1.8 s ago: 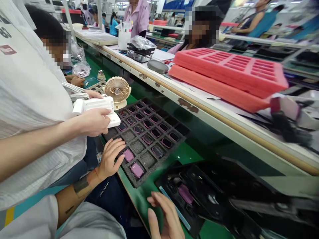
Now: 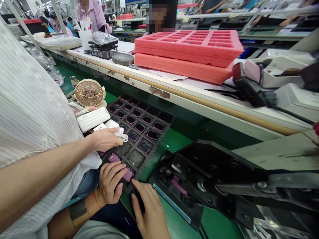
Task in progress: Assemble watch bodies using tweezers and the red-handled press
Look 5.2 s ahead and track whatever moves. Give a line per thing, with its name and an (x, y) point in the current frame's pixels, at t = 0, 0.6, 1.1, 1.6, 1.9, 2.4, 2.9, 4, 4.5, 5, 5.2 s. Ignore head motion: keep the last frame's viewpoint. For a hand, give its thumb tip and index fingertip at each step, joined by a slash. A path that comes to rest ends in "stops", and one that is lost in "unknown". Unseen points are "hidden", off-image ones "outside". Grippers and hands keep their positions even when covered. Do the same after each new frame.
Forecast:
coiled white cable: (122, 137) (122, 137) (122, 137) (122, 137) (122, 137) (122, 137) (117, 137) (130, 152) (135, 154) (140, 174) (147, 181)
right hand: (134, 195)/(130, 181) (134, 195)/(130, 181) (134, 195)/(130, 181) (133, 197)/(128, 181) (132, 197)/(127, 181) (133, 196)/(129, 181) (119, 149)/(121, 138) (136, 161)/(140, 157) (135, 163)/(137, 159) (141, 179)/(139, 172) (147, 185)/(146, 177)

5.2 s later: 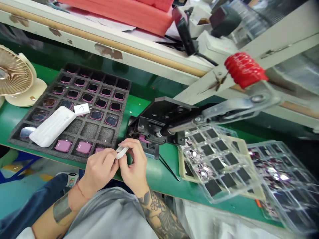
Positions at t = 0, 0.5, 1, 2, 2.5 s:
coiled white cable: (122, 153) (124, 150) (126, 149) (135, 165) (138, 168)
left hand: (115, 155)/(118, 158) (119, 152)/(117, 151) (123, 156)/(126, 154) (124, 162)/(136, 163) (131, 176)/(146, 177)
right hand: (123, 152)/(121, 147) (130, 155)/(135, 147) (130, 153)/(131, 145) (134, 175)/(133, 158) (146, 180)/(145, 173)

